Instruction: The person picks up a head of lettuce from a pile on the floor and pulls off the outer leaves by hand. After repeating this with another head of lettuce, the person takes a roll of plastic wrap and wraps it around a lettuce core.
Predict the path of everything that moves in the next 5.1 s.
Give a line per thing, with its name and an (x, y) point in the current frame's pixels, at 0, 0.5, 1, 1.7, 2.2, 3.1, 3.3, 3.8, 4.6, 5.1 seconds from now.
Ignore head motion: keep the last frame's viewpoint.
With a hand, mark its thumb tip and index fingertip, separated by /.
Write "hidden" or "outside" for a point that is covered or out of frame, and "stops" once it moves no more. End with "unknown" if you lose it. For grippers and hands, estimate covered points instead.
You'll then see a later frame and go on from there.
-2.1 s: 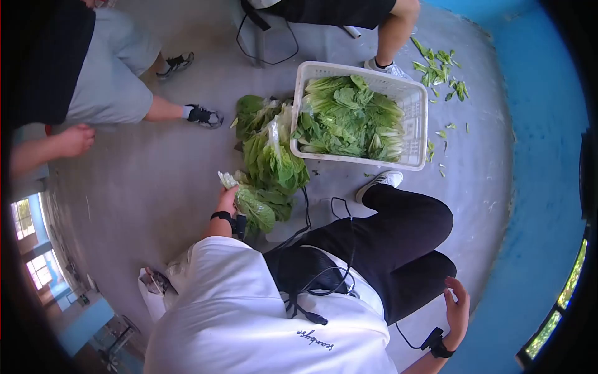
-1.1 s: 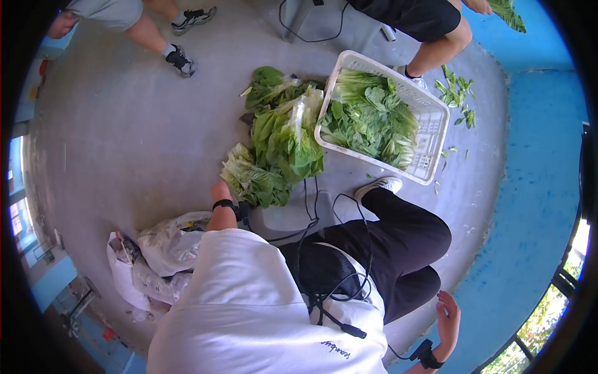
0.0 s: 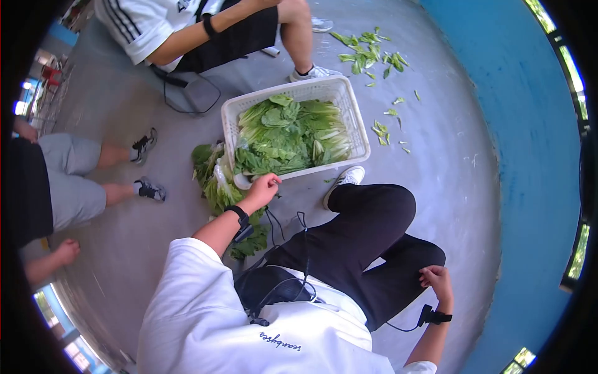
large lettuce head: hidden hidden hidden (330, 145) (321, 148) (340, 137) (341, 130) (358, 141) (357, 111) (396, 165)
left hand: (275, 187)/(278, 183) (321, 175)/(323, 166) (329, 158)/(331, 149) (343, 158)/(345, 147) (340, 158)/(338, 150) (346, 120)/(346, 114) (346, 111)/(346, 104) (371, 109)/(375, 102) (385, 87)/(384, 76) (425, 138)/(421, 127)
right hand: (425, 269)/(421, 273) (430, 278)/(425, 285) (425, 285)/(419, 293) (424, 283)/(418, 291) (425, 280)/(417, 290) (431, 276)/(421, 283) (433, 277)/(422, 283) (421, 284)/(416, 282) (371, 266)/(365, 250) (414, 297)/(417, 287)

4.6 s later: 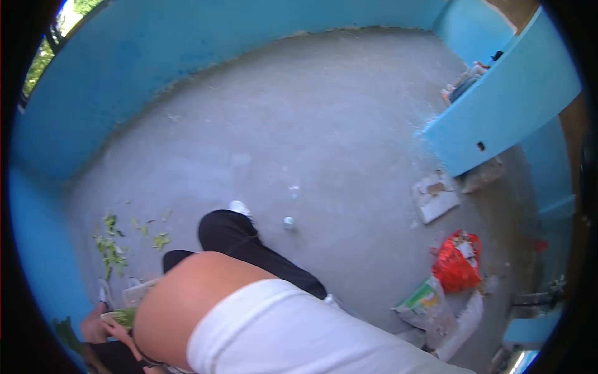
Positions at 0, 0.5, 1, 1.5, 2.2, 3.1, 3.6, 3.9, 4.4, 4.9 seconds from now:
large lettuce head: (123, 317) (127, 317) (147, 318) (164, 314) (155, 313) (162, 318) (158, 304) (158, 304) (154, 313) (155, 319)
bunch of loose lettuce leaves: hidden hidden hidden hidden (200, 292) (185, 296) (188, 297) (189, 294) (191, 285) (173, 294)
left hand: (99, 310)/(95, 308) (100, 313)/(98, 311) (132, 295)/(130, 286) (162, 292)/(157, 288) (154, 294)/(151, 289) (154, 297)/(155, 281) (165, 297)/(158, 288) (165, 300)/(163, 288) (155, 308)/(157, 295) (146, 296)/(152, 283)
right hand: (173, 360)/(170, 356) (180, 332)/(178, 320) (163, 285)/(166, 281) (161, 288)/(160, 280) (159, 265)/(163, 267) (156, 284)/(156, 278) (161, 290)/(163, 283) (164, 290)/(169, 285) (175, 270)/(175, 268) (150, 264)/(154, 267)

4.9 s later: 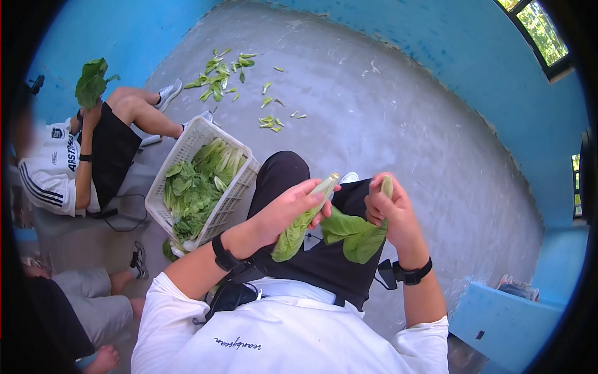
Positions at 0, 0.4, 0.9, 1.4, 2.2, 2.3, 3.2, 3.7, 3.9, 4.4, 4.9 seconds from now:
large lettuce head: (301, 223) (329, 208) (312, 201) (315, 221) (326, 205) (324, 207) (332, 213) (309, 222) (323, 222) (327, 216) (318, 213)
bunch of loose lettuce leaves: (361, 231) (353, 232) (374, 235) (365, 228) (358, 236) (372, 245) (365, 240) (387, 235) (372, 232) (353, 239) (353, 244)
left hand: (321, 197)/(334, 191) (339, 213)/(334, 204) (321, 209)/(321, 208) (332, 208)/(329, 204) (331, 209)/(333, 204) (329, 212)/(330, 210) (332, 213)/(332, 214) (317, 212)/(321, 213) (330, 217)/(330, 213) (333, 224)/(328, 217) (324, 221)/(326, 213)
right hand: (376, 191)/(374, 195) (340, 207)/(341, 202) (368, 208)/(361, 210) (370, 194)/(366, 198) (351, 214)/(353, 208) (358, 218)/(357, 212) (343, 216)/(346, 209) (380, 208)/(378, 209) (368, 206)/(369, 206) (338, 217)/(342, 212) (336, 221)/(339, 216)

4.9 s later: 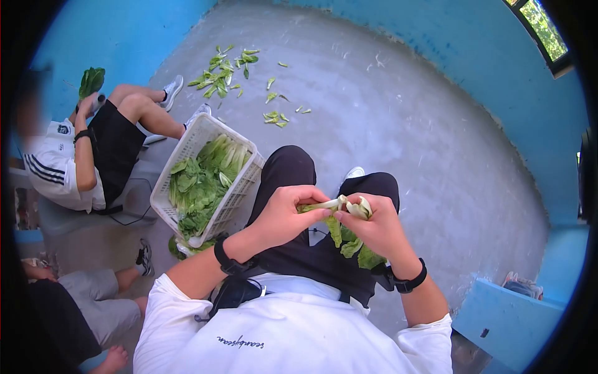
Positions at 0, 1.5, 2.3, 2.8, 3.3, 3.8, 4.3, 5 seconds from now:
large lettuce head: (320, 206) (330, 225) (333, 258) (263, 213) (245, 180) (287, 191) (308, 206) hidden
bunch of loose lettuce leaves: (356, 237) (350, 234) (351, 261) (360, 238) (335, 184) (316, 210) (333, 215) (330, 213)
left hand: (326, 214)/(329, 205) (332, 230)/(334, 241) (329, 268)/(320, 261) (269, 196)/(275, 209) (241, 160)/(262, 175) (286, 175)/(299, 182) (308, 200)/(325, 195) (327, 191)/(331, 188)
right hand: (339, 214)/(342, 209) (332, 224)/(343, 222) (334, 256)/(343, 254) (334, 239)/(341, 233) (326, 146)/(322, 145) (299, 188)/(292, 172) (314, 202)/(312, 188) (328, 177)/(326, 182)

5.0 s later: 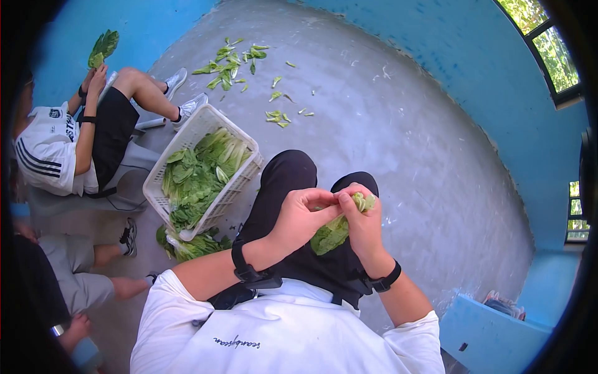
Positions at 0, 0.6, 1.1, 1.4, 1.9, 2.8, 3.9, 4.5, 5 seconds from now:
small lettuce head: (220, 178) (220, 178) (220, 178) (220, 178) (220, 181) (211, 158) (296, 210) (290, 218) (277, 218)
bunch of loose lettuce leaves: (338, 227) (344, 225) (338, 221) (339, 200) (338, 183) (335, 195) (337, 230) (330, 229) (358, 232)
left hand: (338, 206)/(341, 204) (318, 197)/(328, 192) (183, 153)/(186, 152) (206, 171)/(202, 170) (223, 176)/(215, 174) (205, 151)/(211, 147) (307, 220)/(309, 207) (297, 231)/(300, 225) (285, 223)/(298, 214)
right hand: (341, 193)/(337, 197) (378, 184)/(368, 196) (369, 180)/(365, 184) (367, 167)/(364, 166) (363, 155)/(363, 162) (358, 162)/(357, 164) (311, 212)/(316, 201) (319, 224)/(320, 214) (359, 207)/(355, 212)

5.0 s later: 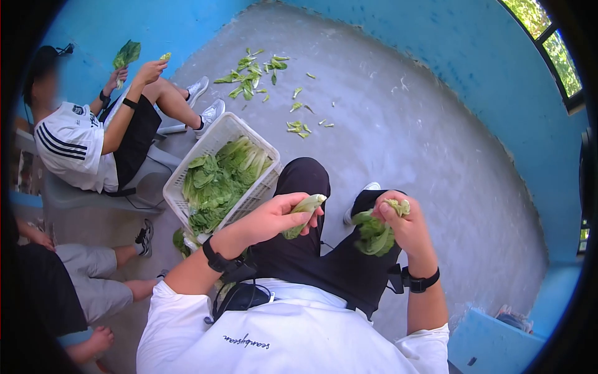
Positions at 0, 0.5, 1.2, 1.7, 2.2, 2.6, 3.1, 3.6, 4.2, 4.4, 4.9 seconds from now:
small lettuce head: (303, 213) (322, 217) (325, 220) (321, 216) (324, 218) (332, 221) (324, 217) (314, 212) (337, 211) (341, 219) (342, 216)
bunch of loose lettuce leaves: (378, 228) (358, 237) (364, 234) (362, 236) (366, 232) (359, 233) (361, 242) (380, 231) (373, 232) (370, 233) (364, 235)
left hand: (311, 218)/(322, 211) (329, 215)/(335, 205) (333, 218)/(332, 209) (328, 221)/(330, 214) (327, 208)/(335, 198) (336, 216)/(340, 208) (326, 226)/(330, 220) (319, 217)/(324, 209) (338, 208)/(343, 203) (339, 215)/(346, 211) (340, 222)/(342, 213)
right hand: (379, 204)/(376, 210) (355, 212)/(357, 207) (347, 218)/(348, 210) (346, 231)/(351, 226) (361, 208)/(361, 211) (342, 213)/(346, 207) (350, 227)/(350, 220) (401, 198)/(395, 203) (381, 200)/(376, 192) (370, 201)/(368, 197) (347, 218)/(351, 213)

